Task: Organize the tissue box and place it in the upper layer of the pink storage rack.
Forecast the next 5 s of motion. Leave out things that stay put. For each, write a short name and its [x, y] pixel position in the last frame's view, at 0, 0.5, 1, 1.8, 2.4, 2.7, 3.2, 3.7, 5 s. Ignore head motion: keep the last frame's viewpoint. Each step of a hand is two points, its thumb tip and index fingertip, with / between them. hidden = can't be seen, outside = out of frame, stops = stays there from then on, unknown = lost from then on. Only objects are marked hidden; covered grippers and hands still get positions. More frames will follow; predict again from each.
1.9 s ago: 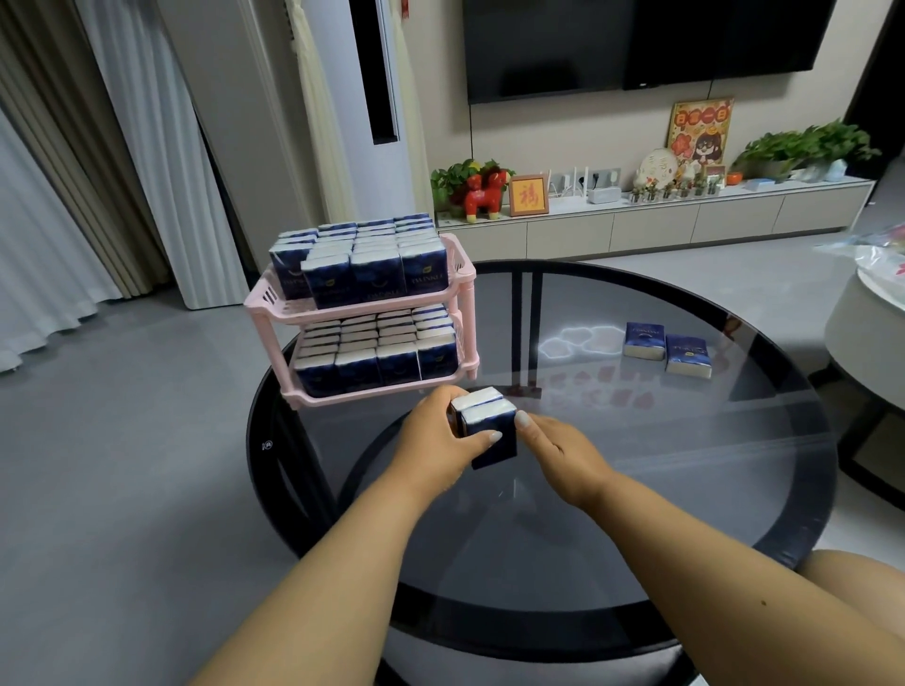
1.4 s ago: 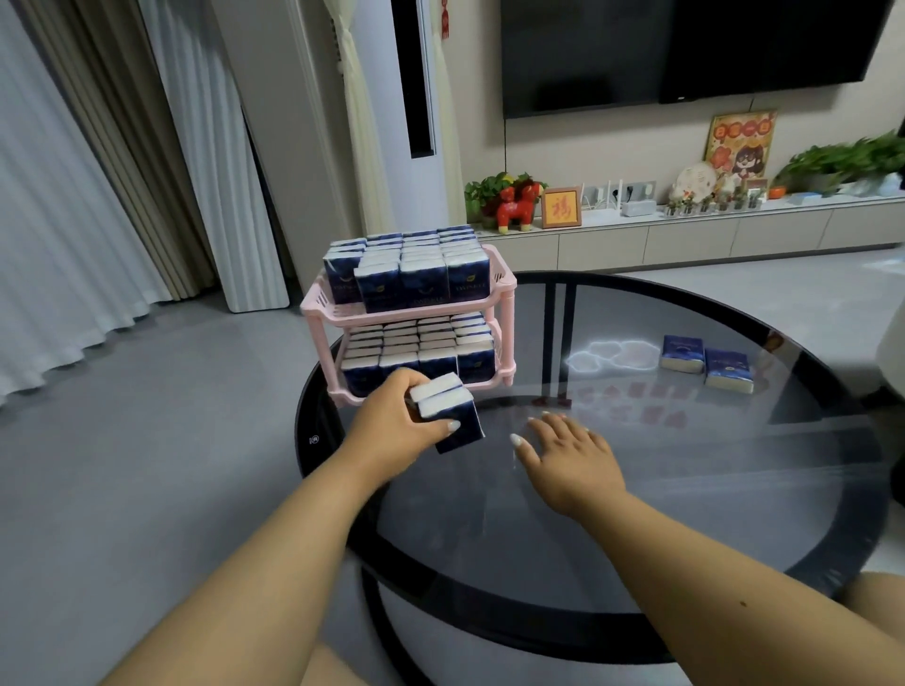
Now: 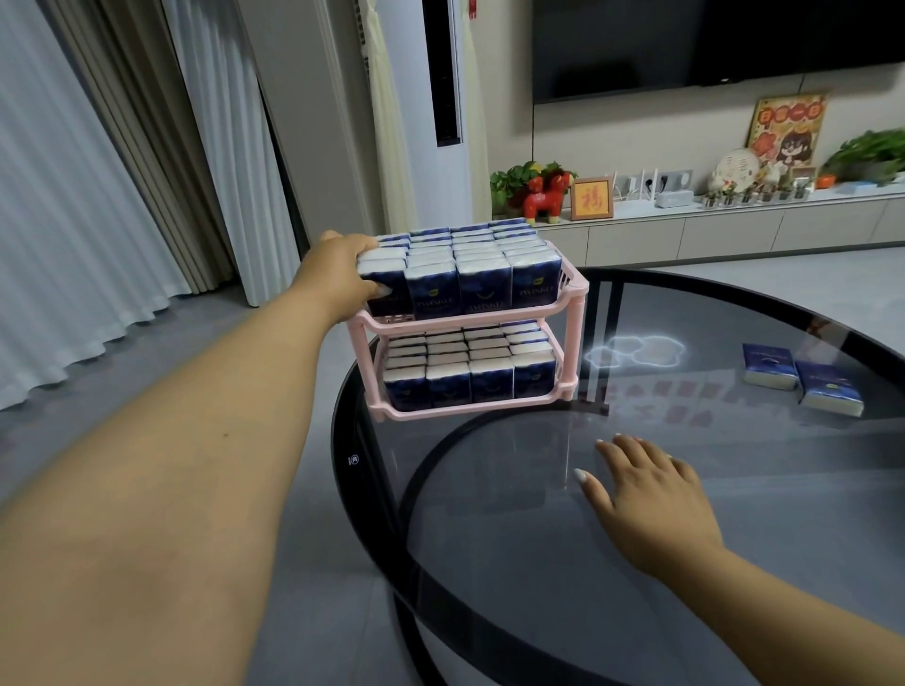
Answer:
blue pocket tissue pack: [830, 388] [830, 388] [830, 388] [830, 388] [830, 388] [832, 386] [690, 422] [631, 422] [617, 435]
blue pocket tissue pack: [769, 365] [769, 365] [769, 365] [769, 365] [769, 365] [781, 362] [813, 371] [752, 365] [636, 416]
left hand: [385, 292]/[386, 259] [386, 304]/[376, 254] [385, 279]/[371, 255] [612, 408]/[616, 418] [648, 437]/[624, 415] [647, 438]/[623, 420] [654, 432]/[626, 402] [620, 431]/[594, 379] [589, 400]/[599, 410]
right hand: [581, 467]/[597, 432] [579, 466]/[596, 431] [579, 467]/[597, 433] [647, 437]/[641, 431] [790, 397]/[801, 385] [793, 405]/[800, 405] [689, 410]/[689, 393] [741, 370]/[749, 337] [633, 398]/[653, 427]

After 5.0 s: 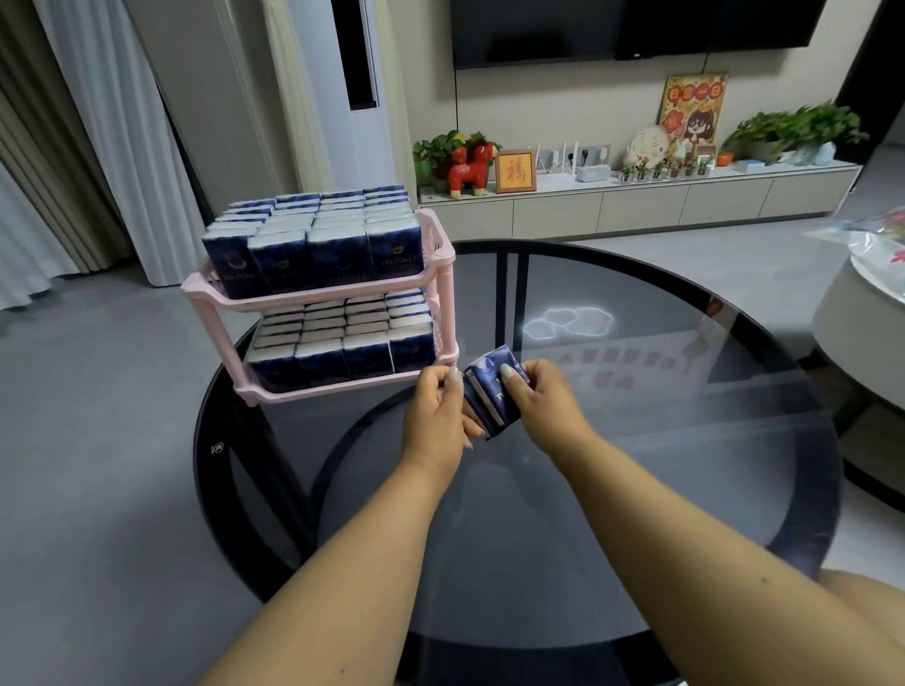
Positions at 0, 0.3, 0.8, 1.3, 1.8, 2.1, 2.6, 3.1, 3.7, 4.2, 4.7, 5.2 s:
blue pocket tissue pack: [484, 405] [474, 395] [427, 405] [214, 302] [167, 213] [191, 217] [212, 213] [223, 220] hidden hidden [232, 238] [232, 238]
blue pocket tissue pack: [499, 385] [492, 398] [436, 432] [214, 332] [152, 240] [177, 242] [183, 245] [188, 253] [200, 263] stops
left hand: [457, 371]/[465, 381] [490, 394]/[466, 369] [452, 425]/[424, 394] [249, 347]/[220, 295] [178, 256]/[169, 200] [199, 256]/[202, 207] [207, 243]/[214, 191] [216, 250]/[219, 209] [232, 268]/[233, 207] [242, 278]/[251, 218] [219, 252]/[173, 215] [246, 340]/[241, 340]
right hand: [502, 367]/[518, 394] [509, 362]/[486, 379] [475, 381]/[439, 391] [433, 419]/[443, 414] [431, 423]/[445, 417] [430, 420]/[444, 417] [428, 424]/[443, 417] [426, 424]/[442, 418] [427, 425]/[443, 420] [426, 426]/[441, 423] [432, 405]/[452, 392] [418, 331]/[434, 321]

